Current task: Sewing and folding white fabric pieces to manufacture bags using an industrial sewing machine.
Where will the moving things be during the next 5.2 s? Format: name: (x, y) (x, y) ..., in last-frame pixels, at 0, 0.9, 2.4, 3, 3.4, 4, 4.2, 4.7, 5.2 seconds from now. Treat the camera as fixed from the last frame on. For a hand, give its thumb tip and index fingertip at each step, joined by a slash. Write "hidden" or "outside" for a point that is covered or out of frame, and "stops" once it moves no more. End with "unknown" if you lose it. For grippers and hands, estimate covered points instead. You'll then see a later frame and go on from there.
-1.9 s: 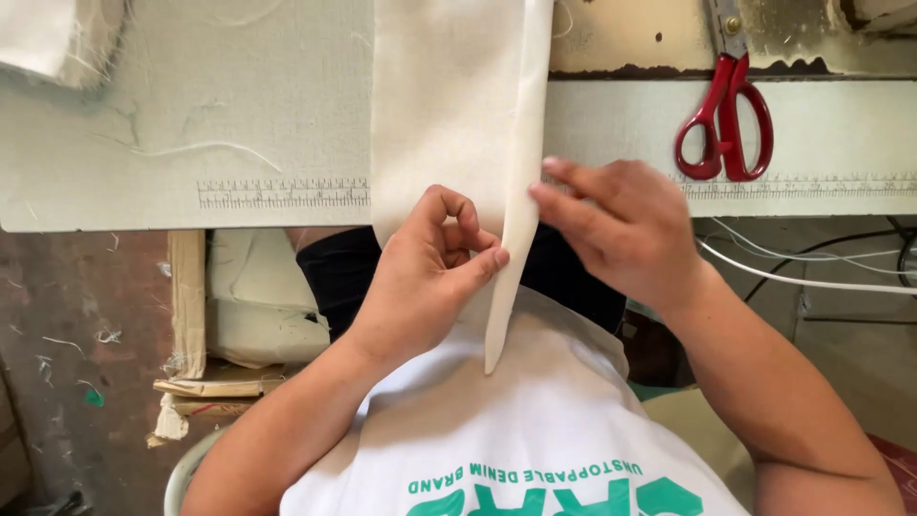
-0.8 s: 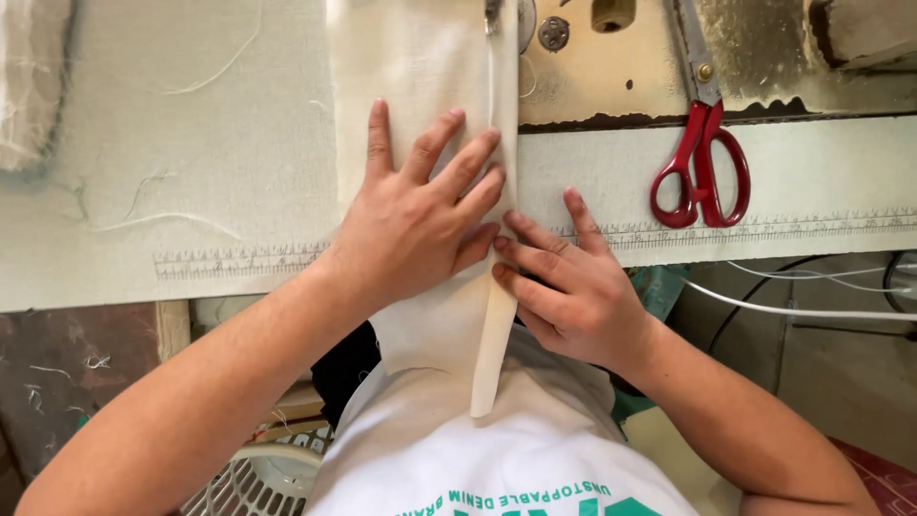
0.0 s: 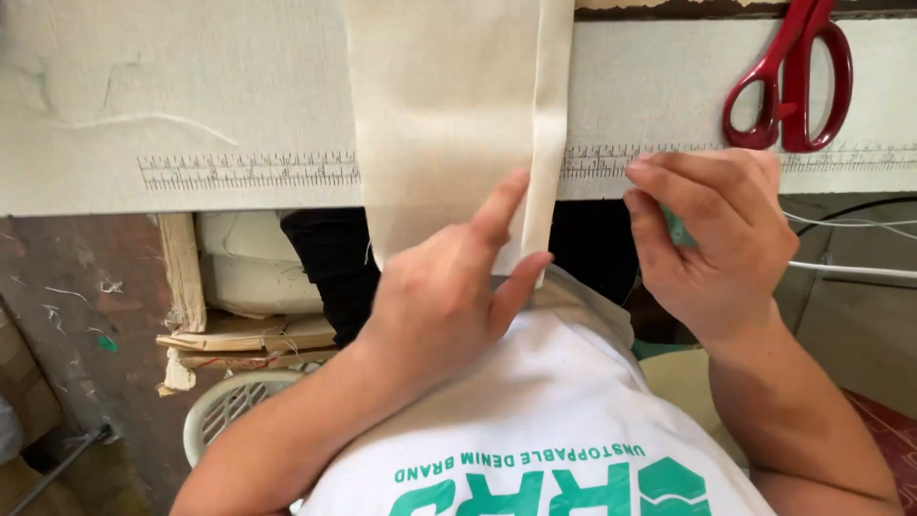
white fabric piece: (458, 100) (455, 32) outside outside outside outside outside outside outside
left hand: (541, 258)/(513, 178) (548, 154)/(544, 62) (548, 142)/(549, 41) (520, 135)/(529, 32) (526, 142)/(510, 52) (516, 149)/(501, 81) (505, 149)/(512, 97) (523, 149)/(506, 118) (528, 127)/(521, 25)
right hand: (636, 178)/(631, 176) (554, 243)/(530, 233) (553, 188)/(533, 182) (591, 145)/(584, 100) (581, 149)/(537, 139) (538, 144)/(549, 153) (527, 141)/(541, 155) (577, 160)/(530, 149) (583, 139)/(537, 119)

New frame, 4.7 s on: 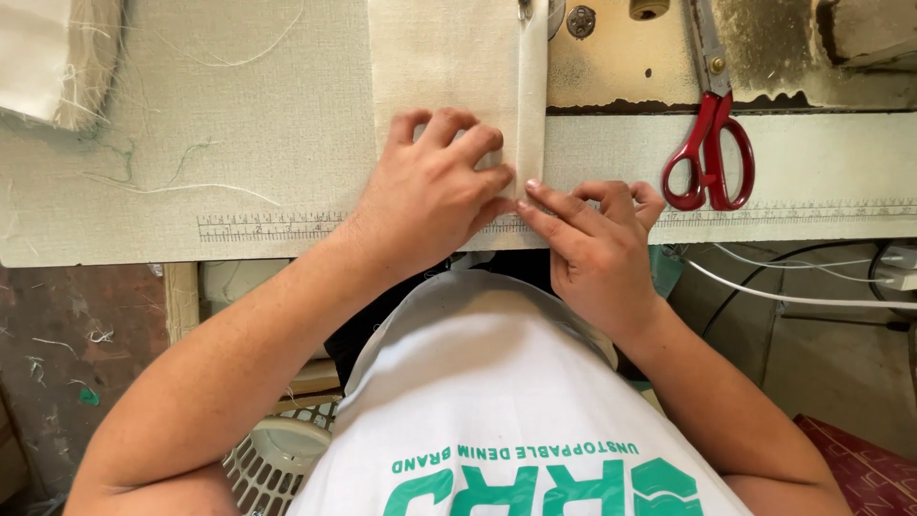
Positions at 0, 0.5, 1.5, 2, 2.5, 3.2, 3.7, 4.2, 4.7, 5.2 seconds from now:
white fabric piece: (457, 66) (462, 23) outside outside outside stops
white fabric piece: hidden hidden hidden hidden (59, 6) (337, 160) (439, 176) (450, 178) (433, 182) (424, 191)
left hand: (513, 204)/(498, 180) (516, 187)/(509, 114) (528, 34)/outside (532, 7)/outside outside (392, 121)/(354, 59) (325, 92)/outside (276, 78)/(299, 87) (286, 88)/(265, 92) (276, 67)/(292, 62)
right hand: (555, 212)/(518, 204) (558, 196)/(523, 182) (560, 87)/(527, 37) outside (689, 161)/(715, 106) (614, 176)/(613, 152) (580, 195)/(581, 149) (618, 136)/(619, 115) (614, 151)/(617, 155) (617, 167)/(626, 160)

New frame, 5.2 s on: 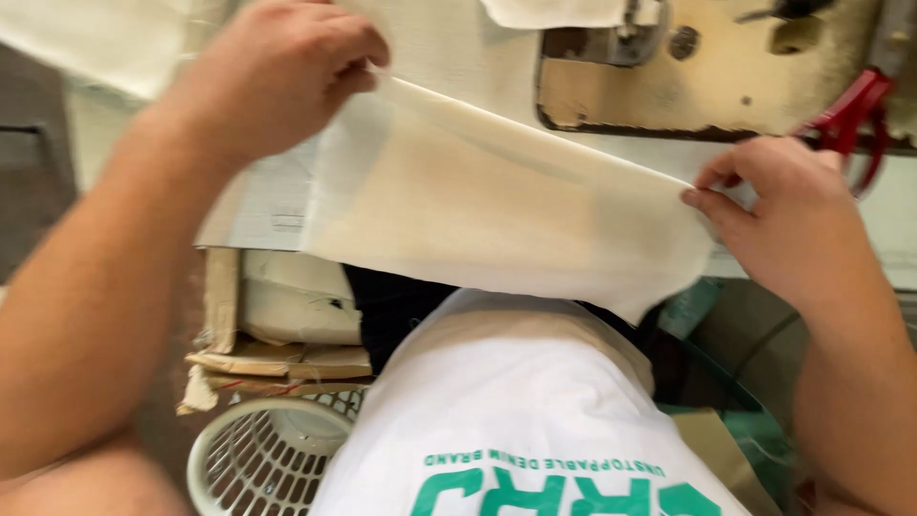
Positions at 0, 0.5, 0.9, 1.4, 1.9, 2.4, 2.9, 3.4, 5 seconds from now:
white fabric piece: (494, 205) (499, 196) (504, 218) (472, 196) (545, 194) (540, 171) (538, 175) (536, 169) (528, 187)
left hand: (366, 71)/(381, 66) (366, 50)/(378, 51) (362, 76)/(362, 113) (484, 127)/(388, 74) (606, 228)/(618, 112) (608, 195)/(620, 93) (612, 168)/(621, 59) (607, 162)/(621, 56) (699, 410)/(744, 375)
right hand: (696, 197)/(707, 190) (703, 200)/(708, 191) (699, 213)/(689, 224) (622, 307)/(616, 302) (629, 222)/(632, 200) (604, 154)/(625, 74) (620, 116)/(631, 46) outside unknown

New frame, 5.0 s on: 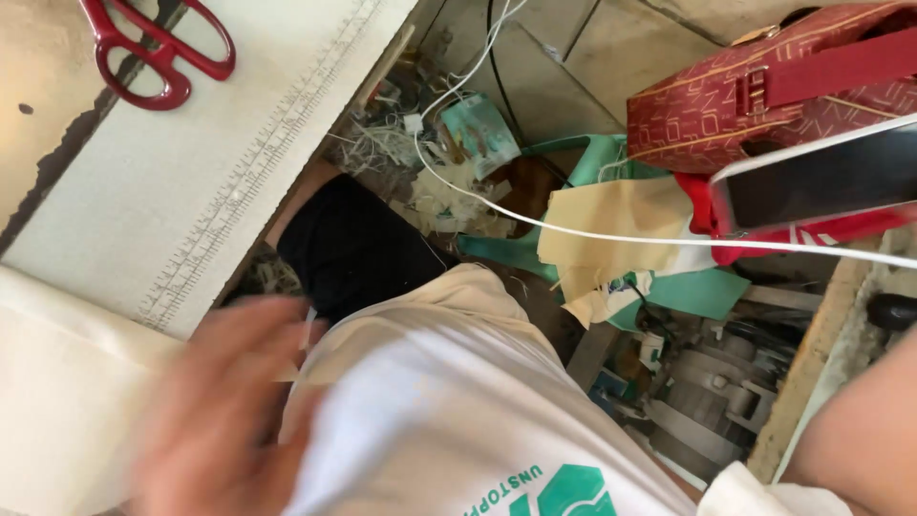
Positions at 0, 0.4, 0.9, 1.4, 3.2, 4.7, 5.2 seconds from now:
white fabric piece: (64, 401) (64, 401) (64, 401) (64, 401) (64, 401) (43, 383) (15, 406)
left hand: (321, 379)/(299, 319) (554, 301)/(539, 243) (545, 309)/(510, 234) (545, 307)/(508, 233) (46, 479)/(24, 461) (225, 418)/(104, 434) (99, 422)/outside

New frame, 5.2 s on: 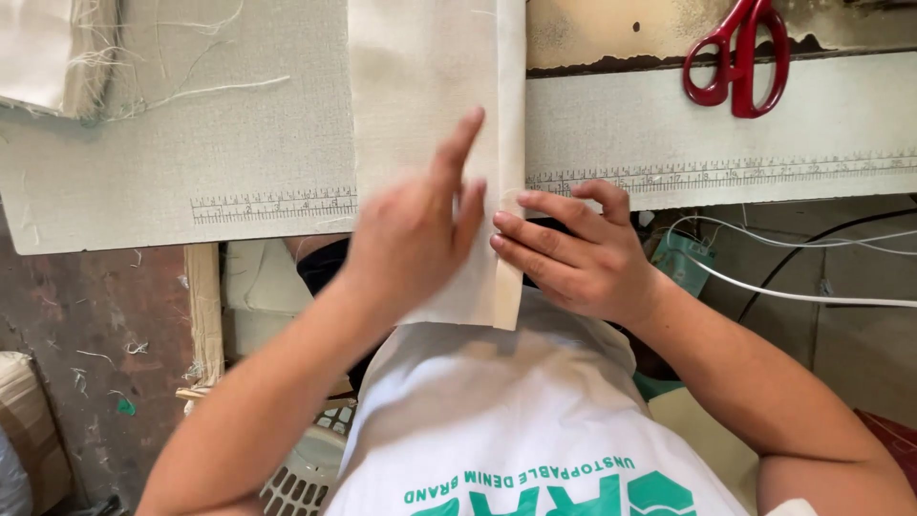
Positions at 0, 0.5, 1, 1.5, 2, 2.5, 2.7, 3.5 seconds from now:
white fabric piece: (434, 136) (441, 121) (439, 78) (445, 85) (440, 43) (441, 29) (437, 22) outside
left hand: (483, 198)/(483, 122) (520, 189)/(511, 124) (520, 125)/(511, 54) (514, 161)/(514, 98) (519, 171)/(521, 91) (511, 148)/(512, 54) (506, 167)/(493, 76) (507, 103)/(485, 6)
right hand: (518, 246)/(496, 236) (526, 248)/(506, 236) (521, 178)/(508, 168) (527, 213)/(519, 210) (528, 202)/(510, 190) (573, 170)/(540, 142) (558, 171)/(526, 161) (553, 104)/(512, 91)

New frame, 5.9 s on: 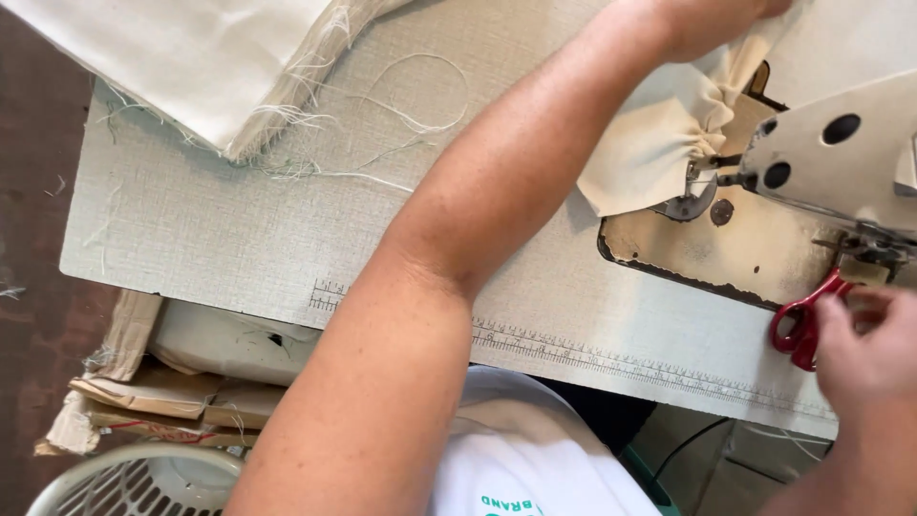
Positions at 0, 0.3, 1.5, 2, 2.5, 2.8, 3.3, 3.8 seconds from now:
white fabric piece: hidden hidden hidden (676, 41) (672, 52) (687, 46) (670, 66) (670, 66)
red-handled scissors: (820, 298) (832, 301) (758, 273) (827, 310) (806, 313) stops
right hand: (823, 296)/(846, 293) (817, 335)/(836, 324) (741, 323)/(750, 319) (780, 283)/(811, 328) (820, 133)/(829, 81) (732, 9)/outside unknown

